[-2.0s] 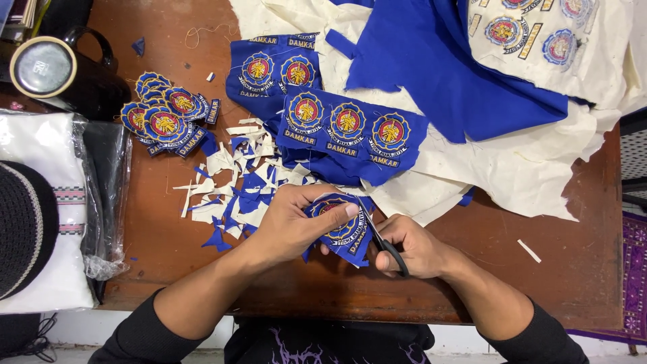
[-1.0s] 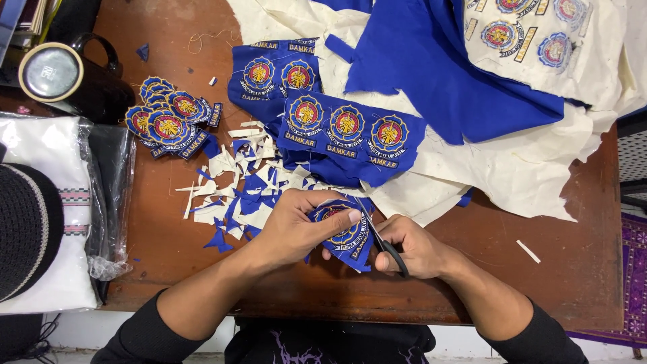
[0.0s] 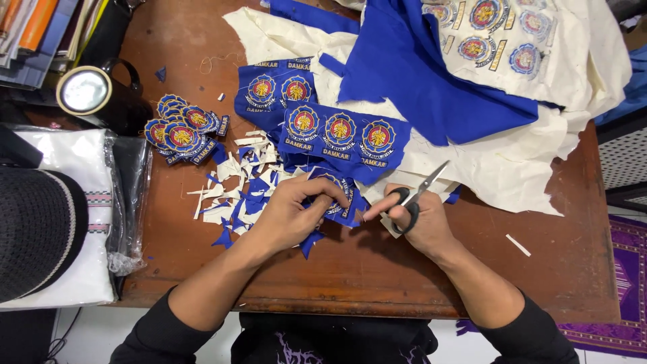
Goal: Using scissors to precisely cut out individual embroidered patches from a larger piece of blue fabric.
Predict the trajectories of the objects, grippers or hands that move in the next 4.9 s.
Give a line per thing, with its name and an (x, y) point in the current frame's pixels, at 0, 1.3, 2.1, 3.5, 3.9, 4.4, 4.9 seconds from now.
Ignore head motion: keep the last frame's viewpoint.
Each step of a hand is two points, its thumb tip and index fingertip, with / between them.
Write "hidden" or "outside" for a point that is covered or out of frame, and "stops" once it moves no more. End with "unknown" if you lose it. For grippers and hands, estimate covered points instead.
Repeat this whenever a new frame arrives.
black-handled scissors: (413, 197) (377, 204) (363, 211) (362, 221) (367, 212) stops
single embroidered DAMKAR patch on blue fabric: (335, 197) (323, 187) (320, 163) (329, 189) (327, 185) (332, 201) (331, 203)
left hand: (329, 193)/(343, 205) (327, 188)/(329, 166) (301, 165)/(300, 159) (343, 205)/(333, 172) (340, 196)/(338, 181) (346, 197)/(338, 191) (343, 196)/(325, 200)
right hand: (388, 209)/(369, 213) (363, 213)/(358, 195) (359, 235)/(361, 223) (354, 247)/(355, 231) (359, 233)/(361, 222) (348, 231)/(359, 223) (349, 233)/(359, 222)

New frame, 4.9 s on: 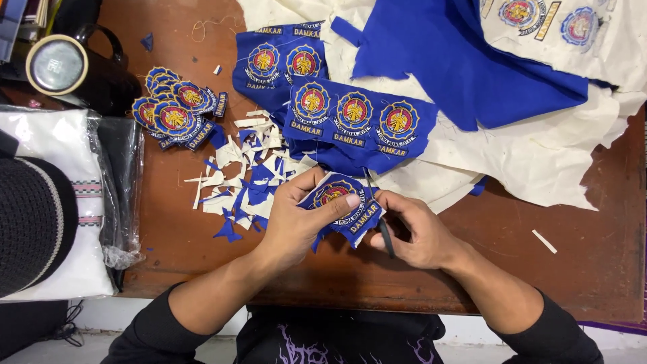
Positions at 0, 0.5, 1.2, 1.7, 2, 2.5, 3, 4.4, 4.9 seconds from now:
left hand: (357, 199)/(336, 202) (349, 198)/(329, 208) (350, 195)/(332, 205) (351, 190)/(333, 201) (354, 192)/(336, 201) (354, 191)/(337, 199) (353, 191)/(335, 198) (347, 189)/(331, 198) (350, 186)/(335, 195)
right hand: (363, 240)/(374, 224) (369, 241)/(357, 235) (368, 236)/(362, 235) (366, 237)/(369, 238) (366, 237)/(365, 241) (366, 239)/(370, 242) (360, 237)/(370, 241) (363, 238)/(369, 244) (372, 240)/(365, 251)

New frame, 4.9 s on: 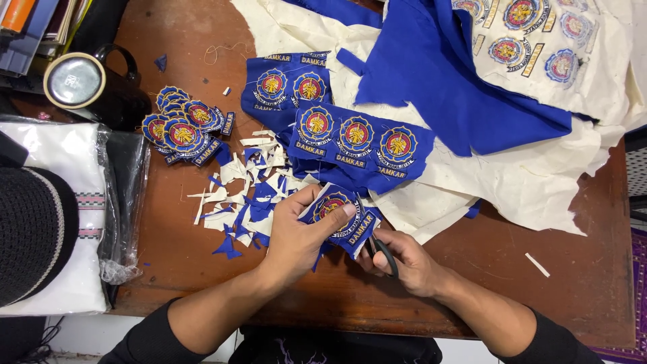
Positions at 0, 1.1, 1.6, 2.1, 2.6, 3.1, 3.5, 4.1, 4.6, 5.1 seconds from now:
left hand: (354, 204)/(339, 212) (354, 203)/(339, 212) (354, 204)/(339, 211) (351, 205)/(336, 211) (353, 203)/(340, 213) (354, 204)/(339, 216) (352, 208)/(339, 217) (353, 213)/(336, 225) (354, 208)/(339, 219) (354, 209)/(339, 218)

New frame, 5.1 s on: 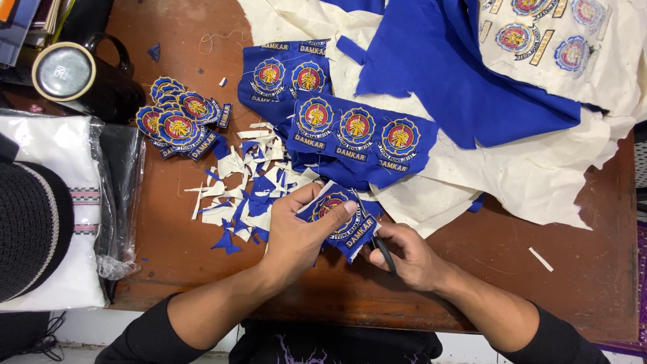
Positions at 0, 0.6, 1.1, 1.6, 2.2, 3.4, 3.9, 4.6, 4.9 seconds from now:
black-handled scissors: (377, 238) (377, 237) (375, 237) (376, 236) (386, 202) (411, 197) (404, 212) (425, 201) (414, 197)
single embroidered DAMKAR patch on blue fabric: (338, 217) (335, 215) (337, 216) (339, 219) (342, 218) (377, 188) (374, 192) (387, 190) (381, 186)
left hand: (353, 203)/(339, 213) (350, 201)/(337, 209) (350, 203)/(337, 213) (353, 206)/(337, 217) (363, 210)/(346, 211) (374, 216)/(367, 216) (366, 211)/(363, 216) (370, 197)/(367, 187) (374, 192)/(365, 195)
right hand: (368, 255)/(369, 259) (370, 253)/(365, 257) (365, 253)/(371, 259) (366, 254)/(370, 259) (380, 219)/(377, 232) (390, 208)/(396, 216) (387, 218)/(399, 223) (404, 204)/(410, 211) (397, 205)/(406, 209)

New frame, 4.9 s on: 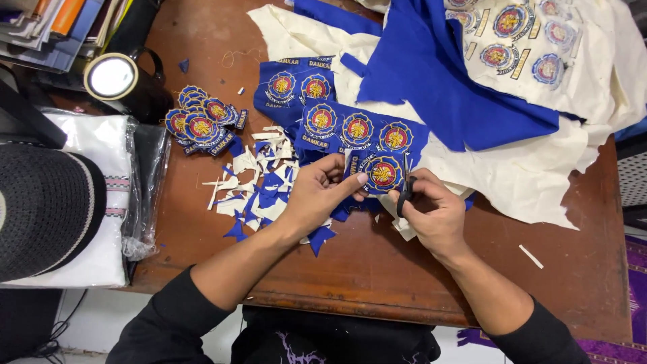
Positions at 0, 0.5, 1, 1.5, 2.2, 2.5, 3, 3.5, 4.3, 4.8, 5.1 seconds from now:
black-handled scissors: (405, 184) (410, 182) (411, 182) (398, 190) (378, 209) (380, 213) stops
single embroidered DAMKAR patch on blue fabric: (376, 173) (376, 172) (371, 192) (352, 183) (344, 187) (346, 187) (347, 190) (347, 191) stops
left hand: (369, 176)/(362, 179) (366, 180)/(364, 175) (379, 206)/(381, 180) (370, 183)/(365, 172) (358, 183)/(345, 185) (367, 181)/(361, 173) (362, 183)/(351, 184) (363, 186)/(347, 193) (365, 190)/(360, 185) stops
right hand: (391, 191)/(399, 196) (395, 188)/(402, 192) (394, 187)/(400, 189) (383, 205)/(385, 206) (371, 224)/(365, 231) (368, 222)/(365, 229) (368, 227)/(364, 236) (370, 227)/(365, 236) (369, 230)/(368, 238) (368, 229)/(376, 240) (370, 230)/(373, 242)

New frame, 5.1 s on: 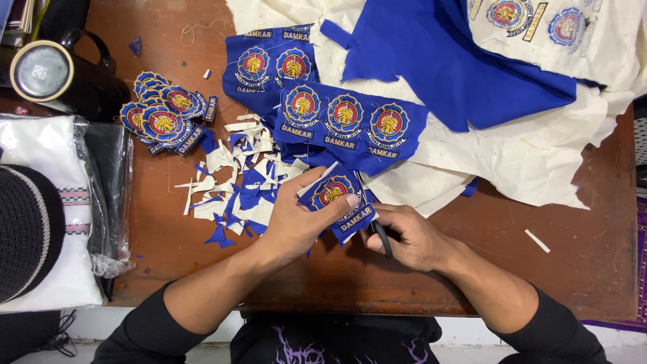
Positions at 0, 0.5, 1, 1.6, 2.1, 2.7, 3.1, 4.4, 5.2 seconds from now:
black-handled scissors: (373, 219) (374, 221) (375, 208) (389, 194) (412, 189) (419, 195) (409, 193) (375, 218) (375, 217)
single embroidered DAMKAR patch on blue fabric: (338, 201) (339, 201) (339, 204) (335, 182) (357, 190) (372, 172) (359, 161) (361, 164) (363, 165)
left hand: (359, 197)/(352, 186) (357, 199)/(352, 189) (359, 200)/(354, 190) (354, 188)/(351, 180) (360, 206)/(357, 202) (355, 187)/(353, 192) (346, 178)/(344, 182) stops
right hand: (364, 238)/(368, 247) (364, 238)/(367, 247) (365, 226)/(368, 240) (371, 210)/(370, 219) (376, 198)/(382, 200) (387, 196)/(395, 195) (378, 209)/(387, 210) (367, 237)/(377, 245) (369, 238)/(378, 247)

